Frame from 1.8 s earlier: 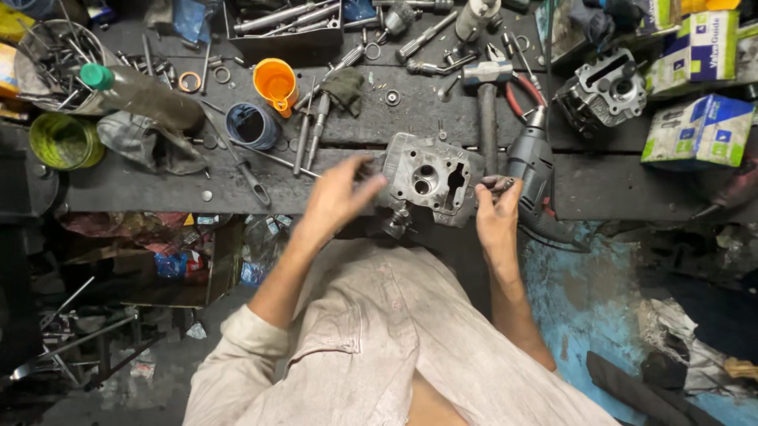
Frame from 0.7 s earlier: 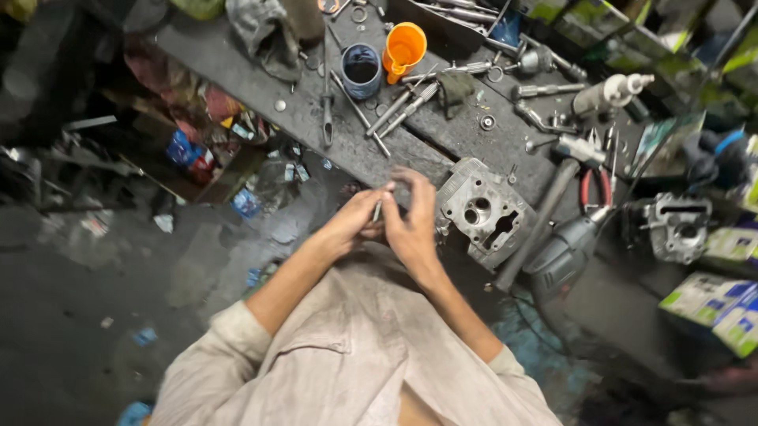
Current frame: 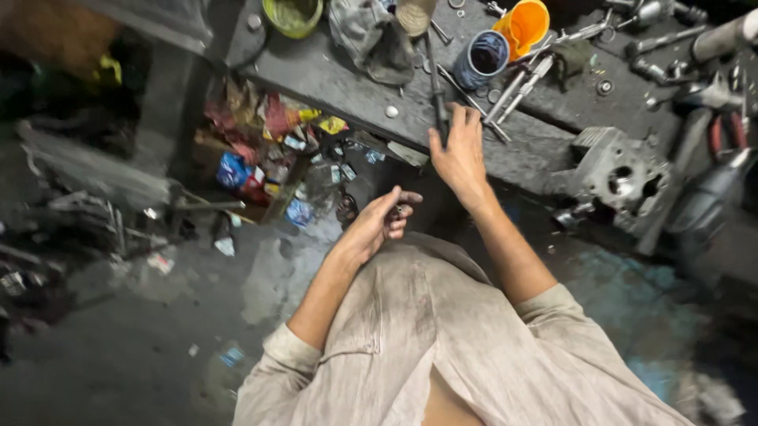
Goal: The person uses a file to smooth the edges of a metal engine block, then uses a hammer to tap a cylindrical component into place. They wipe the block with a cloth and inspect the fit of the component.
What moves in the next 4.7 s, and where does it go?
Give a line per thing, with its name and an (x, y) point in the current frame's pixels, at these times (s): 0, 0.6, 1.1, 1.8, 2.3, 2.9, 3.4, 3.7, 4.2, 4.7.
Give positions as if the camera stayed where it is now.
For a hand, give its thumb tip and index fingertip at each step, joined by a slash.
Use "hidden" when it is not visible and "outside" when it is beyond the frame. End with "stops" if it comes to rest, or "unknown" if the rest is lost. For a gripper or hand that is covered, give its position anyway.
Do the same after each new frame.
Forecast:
metal hand file: (437, 92) (519, 214) (502, 224) (513, 196) (514, 195) (542, 205) (543, 203) (546, 199) (531, 195) (518, 185)
small metal cylindrical valve guide: (400, 212) (372, 174) (452, 171) (479, 185) (482, 184) (488, 187) (489, 185) (489, 184) stops
left hand: (399, 192)/(417, 205) (376, 174)/(381, 173) (454, 179)/(458, 165) (481, 191)/(485, 179) (480, 189)/(482, 178) (481, 190)/(482, 180) (485, 188)/(485, 179) (485, 187)/(484, 177) (483, 186)/(482, 174) (483, 186)/(483, 171)
right hand: (433, 132)/(454, 104) (523, 236)/(513, 212) (478, 229)/(486, 218) (478, 204)/(497, 186) (478, 203)/(501, 186) (493, 205)/(507, 203) (503, 207)/(516, 197) (502, 205)/(517, 194) (496, 199)/(507, 192) (495, 198)/(506, 192)

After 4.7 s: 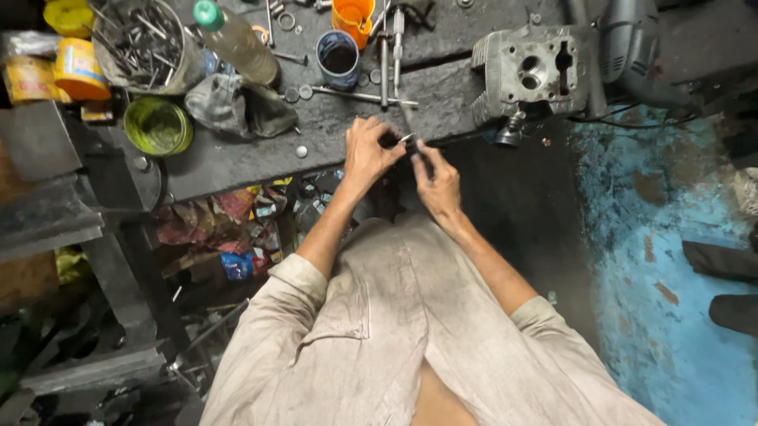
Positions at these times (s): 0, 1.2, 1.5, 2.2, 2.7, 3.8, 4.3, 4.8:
metal hand file: (411, 134) (408, 132) (408, 132) (405, 132) (430, 132) (408, 132) (428, 131) (432, 127)

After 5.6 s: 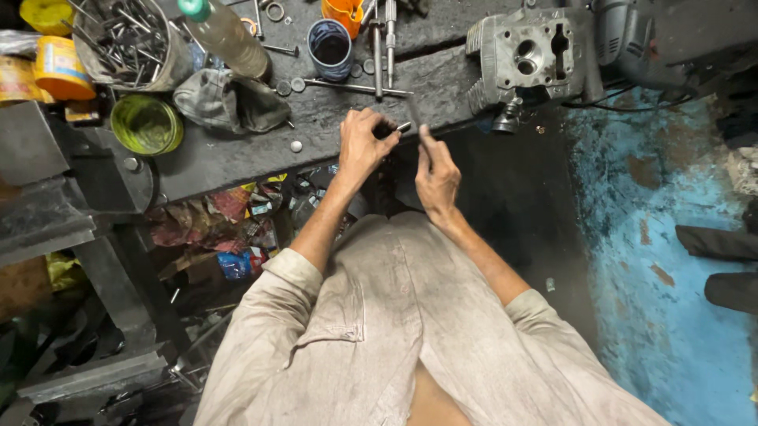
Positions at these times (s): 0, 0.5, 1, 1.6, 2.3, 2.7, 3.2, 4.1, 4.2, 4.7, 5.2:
metal hand file: (419, 127) (408, 126) (447, 115) (421, 122) (406, 126) (426, 124) (402, 127) (411, 132) (417, 129) (406, 124) (413, 132)
right hand: (423, 148)/(424, 126) (418, 152)/(414, 128) (427, 143)/(439, 127) (414, 148)/(422, 128) (413, 152)/(414, 129) (422, 148)/(427, 125) (413, 156)/(408, 131) (418, 151)/(423, 134) (418, 151)/(422, 133) (414, 151)/(415, 132) (419, 150)/(422, 132)

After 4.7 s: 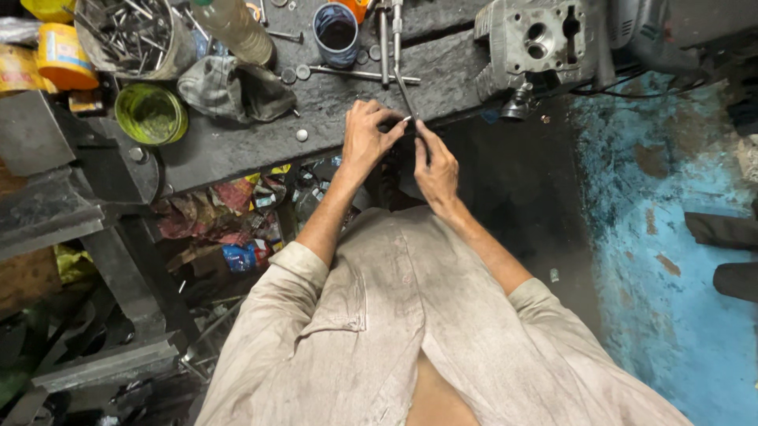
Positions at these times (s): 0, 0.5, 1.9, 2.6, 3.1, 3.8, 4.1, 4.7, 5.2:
metal hand file: (412, 112) (419, 120) (416, 118) (412, 116) (410, 118) (423, 118) (427, 118) stops

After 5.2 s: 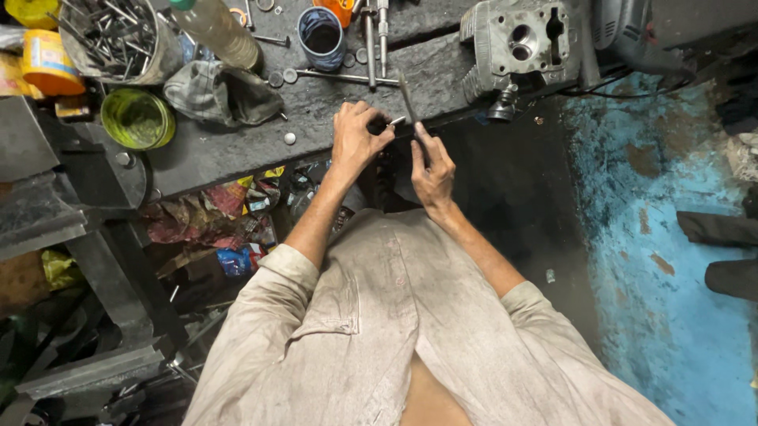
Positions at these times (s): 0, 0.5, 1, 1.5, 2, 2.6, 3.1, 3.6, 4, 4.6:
metal hand file: (413, 116) (413, 121) (403, 119) (402, 119) (417, 115) (407, 122) (416, 116) (411, 116) (404, 117) (420, 33)
small metal cylindrical valve guide: (397, 122) (397, 121) (395, 123) (394, 123) (398, 121) (396, 122) (398, 122) (398, 121) (394, 121) (361, 180)
left hand: (396, 127)/(388, 115) (397, 126)/(389, 116) (397, 127)/(390, 116) (396, 127)/(389, 116) (396, 127)/(389, 116) (396, 128)/(389, 117) (396, 126)/(388, 116) (396, 126)/(388, 116) (396, 126)/(389, 115) (356, 185)/(350, 178)
right hand: (412, 143)/(415, 123) (413, 141)/(416, 124) (411, 144)/(412, 127) (412, 142)/(413, 125) (414, 142)/(416, 120) (414, 145)/(415, 124) (416, 143)/(416, 120) (415, 147)/(411, 121) (412, 149)/(407, 121) (388, 64)/(409, 15)

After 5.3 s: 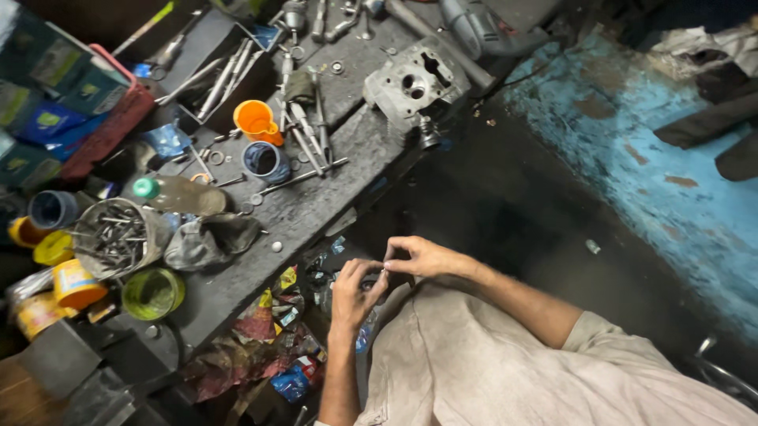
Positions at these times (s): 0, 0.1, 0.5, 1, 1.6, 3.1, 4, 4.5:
grey metal cylinder head: (415, 86) (415, 86) (415, 86) (393, 98) (358, 121) (398, 112) (407, 103) (405, 102)
small metal cylindrical valve guide: (384, 266) (390, 260) (451, 165) (535, 110) (495, 84) (445, 123) (398, 89) (387, 94)
left hand: (385, 275)/(380, 265) (390, 268)/(385, 259) (426, 181)/(407, 154) (434, 145)/(396, 85) (357, 158)/(371, 140) (371, 80)/(354, 78) (378, 118)/(352, 98) (375, 115)/(351, 93)
right hand: (388, 266)/(389, 264) (393, 258)/(395, 257) (456, 162)/(457, 164) (541, 110)/(545, 108) (501, 78)/(504, 78) (445, 119)/(441, 120) (405, 91)/(397, 81) (394, 93)/(384, 87)

